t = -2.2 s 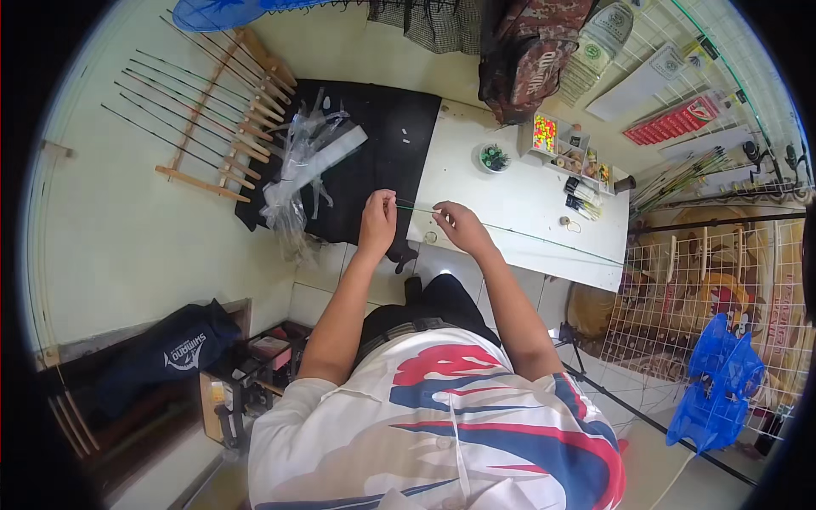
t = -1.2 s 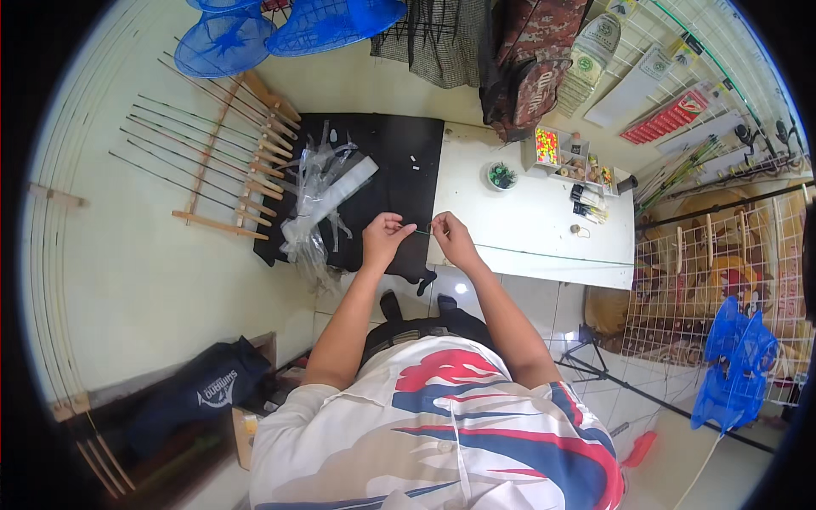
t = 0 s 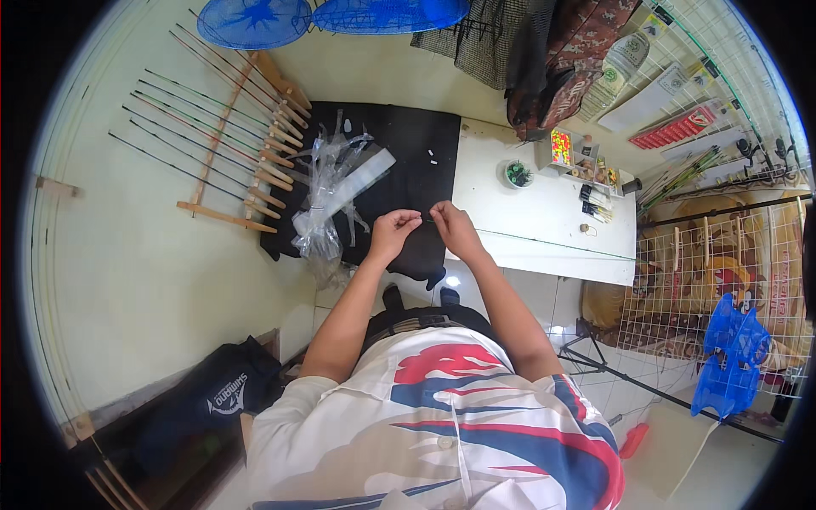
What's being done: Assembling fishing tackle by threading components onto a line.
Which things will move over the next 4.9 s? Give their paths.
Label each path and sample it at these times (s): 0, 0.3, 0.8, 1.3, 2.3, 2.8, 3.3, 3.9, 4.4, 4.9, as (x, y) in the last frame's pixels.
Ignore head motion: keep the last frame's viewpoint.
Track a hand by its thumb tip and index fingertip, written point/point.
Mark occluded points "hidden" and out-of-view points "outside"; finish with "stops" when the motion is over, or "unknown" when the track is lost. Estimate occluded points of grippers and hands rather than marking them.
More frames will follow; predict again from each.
left hand: (418, 221)/(418, 215) (418, 219)/(418, 211) (419, 218)/(417, 207) (419, 218)/(418, 208) (420, 218)/(417, 206) (421, 219)/(419, 207) (421, 216)/(420, 209) (419, 214)/(419, 213) (407, 207)/(406, 206) (390, 202)/(391, 201)
right hand: (434, 213)/(437, 214) (432, 217)/(434, 215) (430, 222)/(434, 216) (430, 221)/(433, 215) (431, 221)/(436, 216) (431, 222)/(436, 216) (431, 218)/(435, 215) (433, 222)/(437, 213) (455, 225)/(455, 222) (453, 228)/(456, 224)

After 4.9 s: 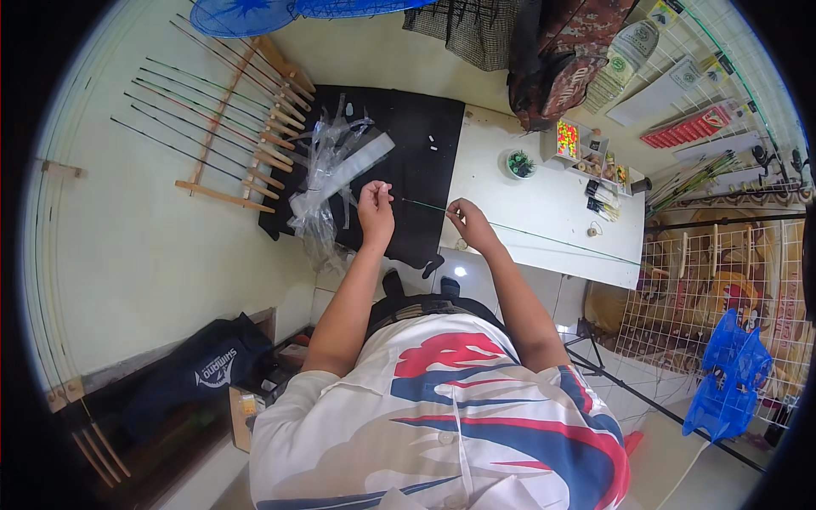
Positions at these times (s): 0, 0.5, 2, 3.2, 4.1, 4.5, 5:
left hand: (384, 186)/(385, 185) (419, 192)/(422, 190) (422, 214)/(426, 209) (420, 216)/(420, 212) (474, 229)/(473, 225) (523, 214)/(523, 209) (546, 196)/(544, 186)
right hand: (448, 216)/(452, 212) (442, 216)/(445, 210) (468, 227)/(468, 226) (483, 241)/(481, 232) (503, 245)/(503, 241) (540, 227)/(539, 225) (566, 170)/(567, 166)

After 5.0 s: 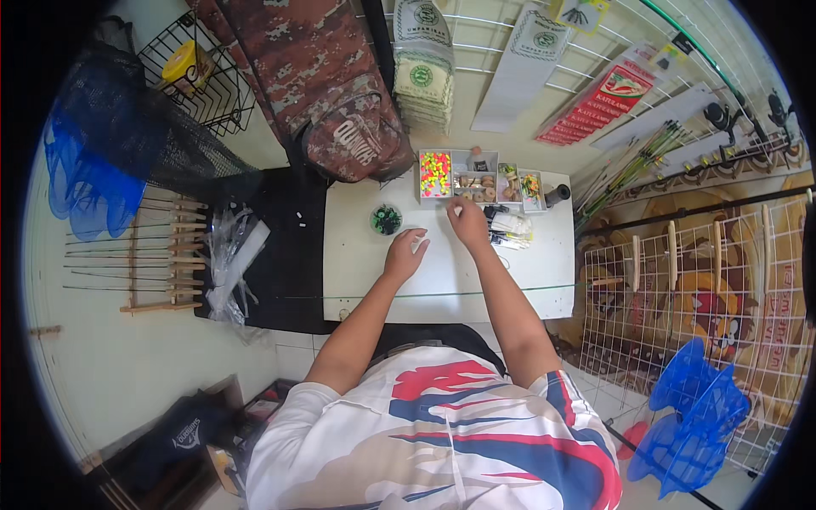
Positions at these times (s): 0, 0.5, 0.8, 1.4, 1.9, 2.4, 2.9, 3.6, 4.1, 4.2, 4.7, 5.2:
thin green fishing rod: (440, 295) (440, 295) (440, 295) (440, 295) (440, 295) (440, 295) (440, 295) (418, 291) (414, 293) (412, 295) (396, 301) (366, 301)
small orange-red float bead: hidden hidden hidden (409, 239) (328, 270) (317, 281) (316, 286) (331, 283) (331, 287) (330, 287) (330, 283) (329, 276)
left hand: (427, 243)/(424, 233) (419, 239)/(417, 230) (416, 242)/(414, 234) (391, 246)/(390, 239) (307, 279)/(305, 273) (290, 286)/(285, 287) (286, 279)/(286, 277) (291, 274)/(292, 274) (301, 271)/(301, 264) (298, 270)/(297, 264) (289, 272)/(292, 270) (290, 271)/(292, 270)
right hand: (448, 207)/(450, 201) (427, 198)/(432, 194) (428, 195)/(435, 192) (406, 242)/(409, 229) (323, 271)/(326, 267) (315, 284)/(317, 281) (313, 289)/(316, 284) (328, 286)/(331, 282) (328, 291)/(330, 290) (327, 290)/(329, 289) (327, 287)/(328, 285) (326, 279)/(326, 272)

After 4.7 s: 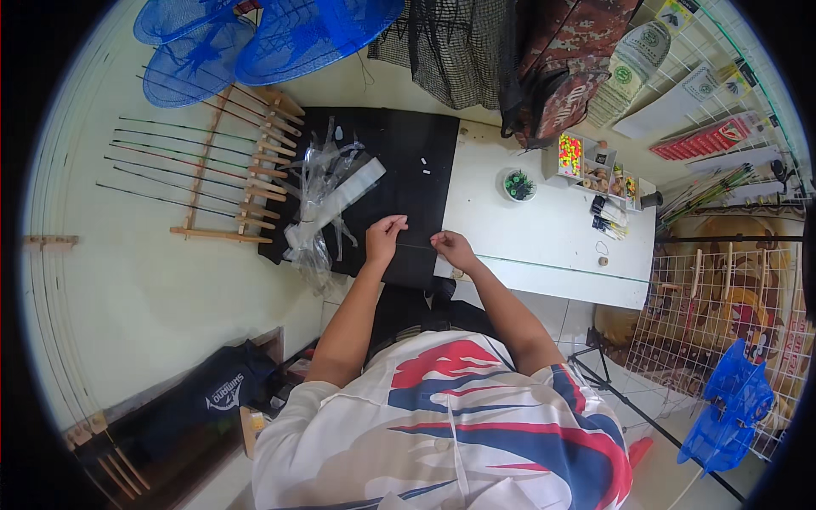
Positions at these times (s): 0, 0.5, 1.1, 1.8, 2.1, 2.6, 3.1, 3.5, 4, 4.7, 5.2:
small orange-red float bead: (435, 240) (436, 232) (430, 220) (424, 217) stops
right hand: (432, 243)/(431, 241) (434, 234)/(432, 227) (429, 221)/(427, 217) (425, 219)/(422, 213) (425, 214)/(421, 209) (424, 217)/(421, 212) (422, 222)/(420, 216) stops

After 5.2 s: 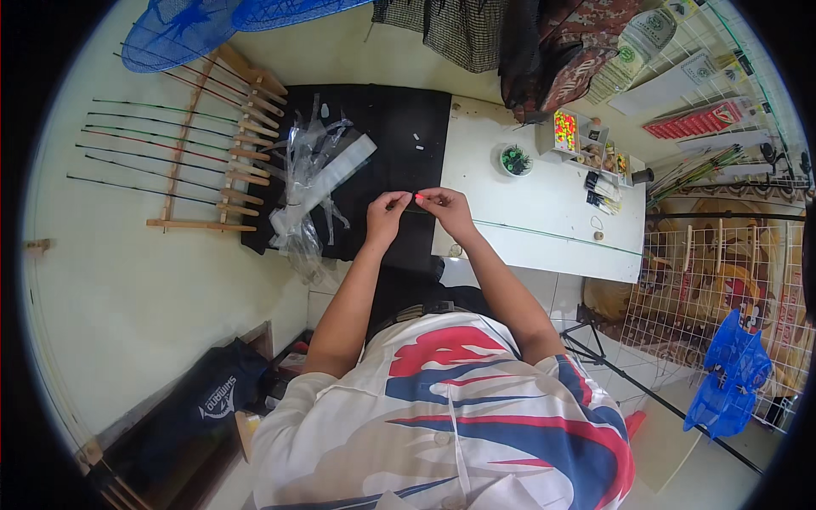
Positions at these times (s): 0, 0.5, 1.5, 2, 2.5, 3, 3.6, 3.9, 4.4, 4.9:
small orange-red float bead: (420, 199) (422, 199) (421, 195) (422, 197) (422, 201) (419, 203) (428, 196) (444, 189) (449, 189) (440, 191)
left hand: (408, 197)/(407, 197) (407, 194)/(407, 194) (411, 195)/(411, 196) (413, 197)/(412, 200) (412, 198)/(413, 197) (411, 199)/(413, 200) (393, 193)/(392, 192) (400, 196)/(399, 186) (400, 192)/(398, 193) (368, 199)/(366, 193)
right hand: (420, 202)/(419, 197) (420, 202)/(420, 196) (422, 198)/(422, 193) (423, 202)/(423, 196) (422, 205)/(422, 198) (420, 208)/(420, 202) (425, 200)/(426, 196) (443, 191)/(443, 187) (445, 190)/(446, 187) (437, 191)/(438, 188)

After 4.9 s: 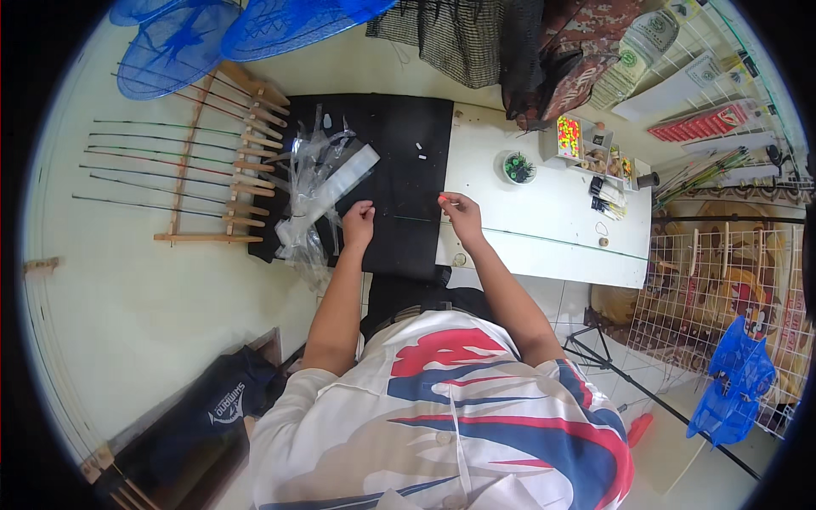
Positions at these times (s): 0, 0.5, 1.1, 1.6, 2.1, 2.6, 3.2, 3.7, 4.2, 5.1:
small orange-red float bead: (442, 200) (438, 202) (441, 217) (440, 217) (438, 217) (440, 214) (436, 204) (431, 205) (423, 207) (420, 209)
left hand: (372, 209)/(370, 203) (386, 216)/(380, 210) (373, 201)/(372, 202) (365, 184)/(366, 186) (399, 193)/(399, 194) (411, 201)/(410, 201) (414, 204)/(414, 202) (412, 205)/(412, 205) (407, 206)/(408, 205) (407, 210)/(407, 208)
right hand: (440, 200)/(441, 197) (435, 202)/(436, 198) (440, 215)/(437, 215) (437, 216)/(435, 217) (435, 217)/(435, 218) (439, 217)/(436, 216) (437, 205)/(433, 201) (431, 207)/(428, 202) (424, 209)/(424, 203) (422, 213)/(421, 208)

